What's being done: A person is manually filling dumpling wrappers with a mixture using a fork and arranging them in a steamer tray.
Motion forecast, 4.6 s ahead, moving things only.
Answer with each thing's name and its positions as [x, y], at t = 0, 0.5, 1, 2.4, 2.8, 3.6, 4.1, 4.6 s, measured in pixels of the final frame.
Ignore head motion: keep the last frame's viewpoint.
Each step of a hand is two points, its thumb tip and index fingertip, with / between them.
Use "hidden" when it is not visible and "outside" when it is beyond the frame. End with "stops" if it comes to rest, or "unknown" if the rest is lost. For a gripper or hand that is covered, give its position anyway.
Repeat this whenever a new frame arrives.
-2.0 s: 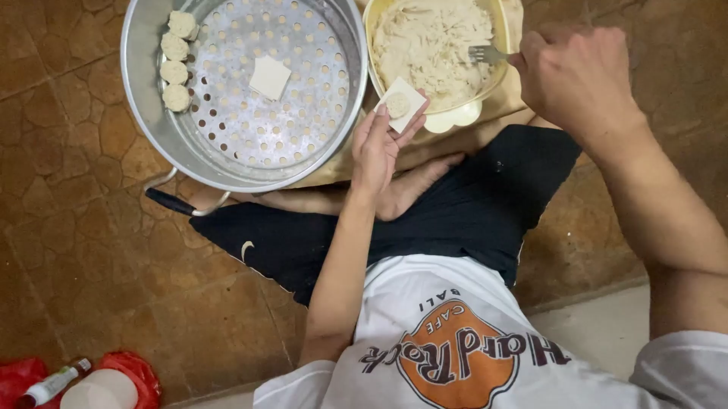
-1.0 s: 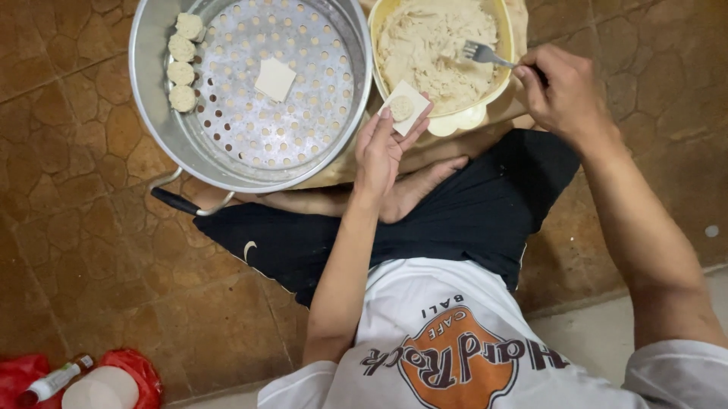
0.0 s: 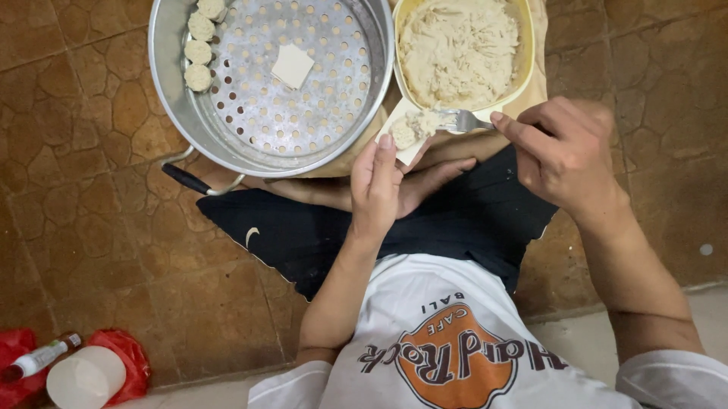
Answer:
metal fork: [478, 123] [484, 129] [498, 129] [508, 94] [497, 112] [493, 115] [497, 127] [500, 128]
square dumpling wrapper with filling: [405, 132] [404, 135] [416, 139] [433, 112] [429, 120] [419, 126] [429, 132] [430, 134]
left hand: [388, 140]/[421, 119] [388, 141]/[421, 116] [403, 163]/[430, 137] [414, 119]/[441, 117] [409, 120]/[445, 121] [404, 131]/[429, 116] [415, 135]/[443, 125] [415, 130]/[447, 121]
right hand: [522, 124]/[495, 118] [521, 116]/[512, 113] [544, 109]/[540, 121] [562, 80]/[537, 79] [552, 113]/[522, 103] [546, 121]/[513, 109] [547, 112]/[531, 111] [553, 115]/[531, 110]

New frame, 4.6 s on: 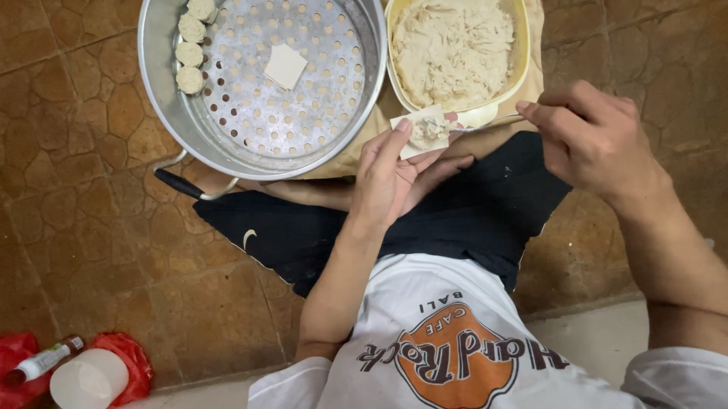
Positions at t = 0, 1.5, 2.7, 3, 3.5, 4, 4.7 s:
metal fork: [494, 124] [491, 96] [507, 102] [503, 108] [506, 112] [506, 118] [499, 123]
square dumpling wrapper with filling: [422, 132] [418, 105] [425, 121] [425, 121] [427, 127] stops
left hand: [407, 128]/[439, 118] [401, 107]/[422, 90] [409, 131]/[428, 108] [409, 125]/[435, 108] [405, 133]/[430, 127] [407, 128]/[435, 112] [407, 129]/[436, 105]
right hand: [546, 110]/[524, 105] [558, 102]/[527, 86] [573, 85]/[539, 87] [566, 99]/[541, 104] [573, 104]/[551, 108] [571, 95]/[552, 104] [559, 116]/[536, 113]

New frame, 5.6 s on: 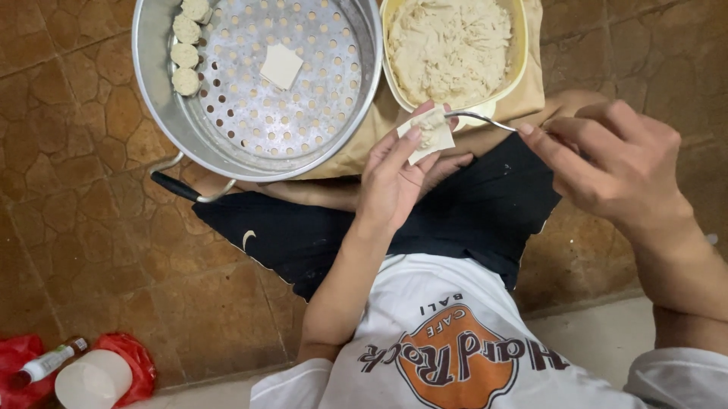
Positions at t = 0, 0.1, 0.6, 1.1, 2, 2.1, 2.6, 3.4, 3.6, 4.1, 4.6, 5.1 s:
metal fork: [491, 120] [495, 121] [497, 119] [499, 118] [495, 124] [495, 124] [495, 130] [537, 72] [533, 74] [546, 84] [555, 84] [562, 86]
square dumpling wrapper with filling: [427, 134] [428, 134] [428, 131] [430, 139] [428, 138] [428, 138] [427, 144] [413, 115] stops
left hand: [415, 133]/[433, 104] [415, 136]/[434, 105] [404, 128]/[434, 117] [407, 133]/[430, 108] [410, 136]/[430, 106] [412, 137]/[431, 106] [410, 138]/[440, 108] [398, 109]/[421, 82] [402, 107]/[427, 81] stops
right hand: [548, 126]/[530, 124] [562, 118]/[533, 121] [561, 120]/[534, 114] [568, 114]/[540, 115] [560, 118]/[535, 114] [561, 117]/[534, 116] [563, 117]/[541, 116] [578, 86]/[571, 77] [576, 96]/[561, 79] [584, 101]/[571, 86] [598, 101]/[582, 88] [600, 102]/[588, 92]

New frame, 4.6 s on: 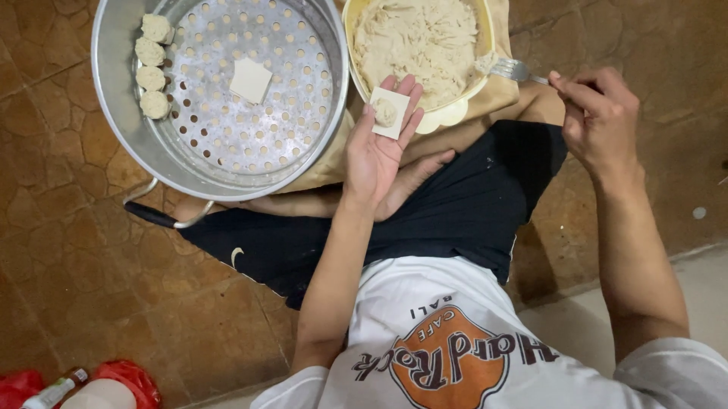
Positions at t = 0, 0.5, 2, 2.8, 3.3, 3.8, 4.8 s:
metal fork: [527, 75] [534, 77] [463, 106] [450, 116] [442, 128] [440, 124] [435, 132]
square dumpling wrapper with filling: [387, 112] [388, 114] [393, 122] [379, 132] [381, 137] [381, 140] [374, 147]
left hand: [372, 107]/[396, 77] [373, 108]/[397, 78] [373, 116]/[398, 82] [360, 129]/[383, 88] [372, 131]/[388, 91] [369, 136]/[388, 94] [358, 138]/[381, 98]
right hand: [570, 89]/[553, 77] [572, 90]/[559, 81] [507, 117]/[487, 114] [523, 105]/[487, 99] [516, 115]/[481, 107] [519, 112]/[478, 106] [504, 141]/[477, 128]

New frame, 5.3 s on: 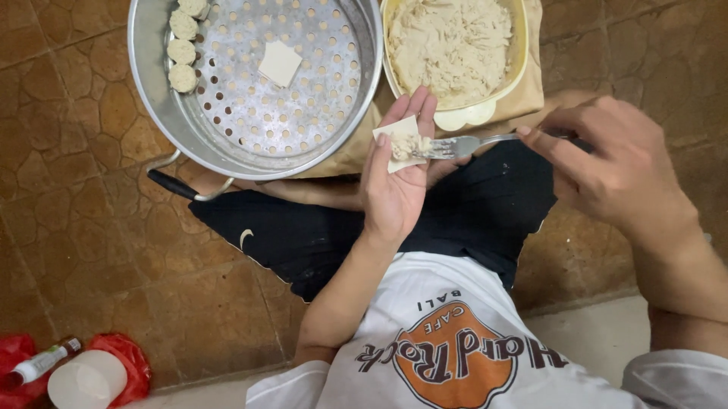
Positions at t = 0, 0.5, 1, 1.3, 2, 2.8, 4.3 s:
metal fork: [479, 142] [485, 142] [494, 141] [492, 134] [492, 131] [496, 125] [479, 132]
square dumpling wrapper with filling: [400, 144] [413, 143] [426, 145] [428, 143] [424, 140] [421, 137] [411, 139]
left hand: [389, 136]/[408, 94] [404, 138]/[429, 103] [419, 144]/[442, 125] [413, 136]/[442, 118] [409, 138]/[442, 111] [407, 134]/[434, 107] [400, 145]/[426, 102]
right hand: [556, 139]/[525, 128] [557, 115]/[555, 124] [564, 108]/[559, 128] [559, 116]/[544, 124] [556, 107]/[558, 115] [551, 100]/[564, 111] [527, 130]/[526, 130]

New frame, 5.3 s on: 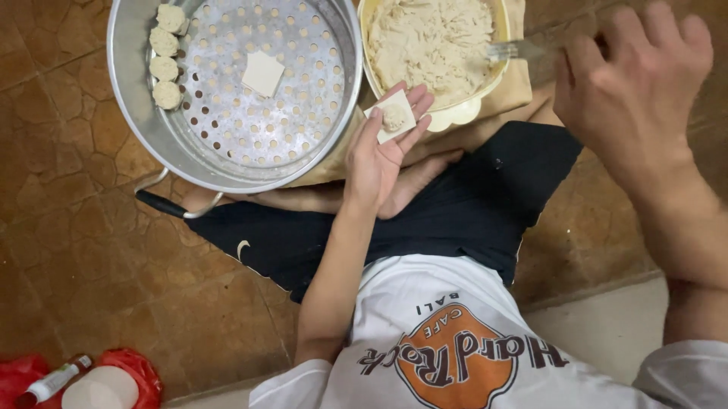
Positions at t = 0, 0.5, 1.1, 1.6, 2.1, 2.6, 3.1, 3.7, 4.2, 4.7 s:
metal fork: [523, 50] [505, 32] [508, 38] [503, 37] [493, 81] [453, 117] [455, 116] [454, 122] [457, 129] [449, 142]
square dumpling wrapper with filling: [391, 117] [393, 111] [392, 112] [394, 112] [393, 117] [389, 130] [383, 133] [386, 140] stops
left hand: [380, 110]/[404, 85] [381, 104]/[408, 80] [381, 104]/[406, 79] [383, 103]/[408, 80] [381, 113]/[406, 84] [375, 126]/[403, 90] [365, 127]/[393, 89] [381, 133]/[405, 99] stops
right hand: [570, 41]/[581, 39] [543, 26]/[547, 36] [546, 33]/[544, 30] [540, 41]/[540, 35] [538, 85]/[532, 87] [496, 119]/[491, 123] [490, 113]/[489, 115] [501, 113]/[482, 109] [503, 108]/[495, 113] [498, 126]/[487, 126]

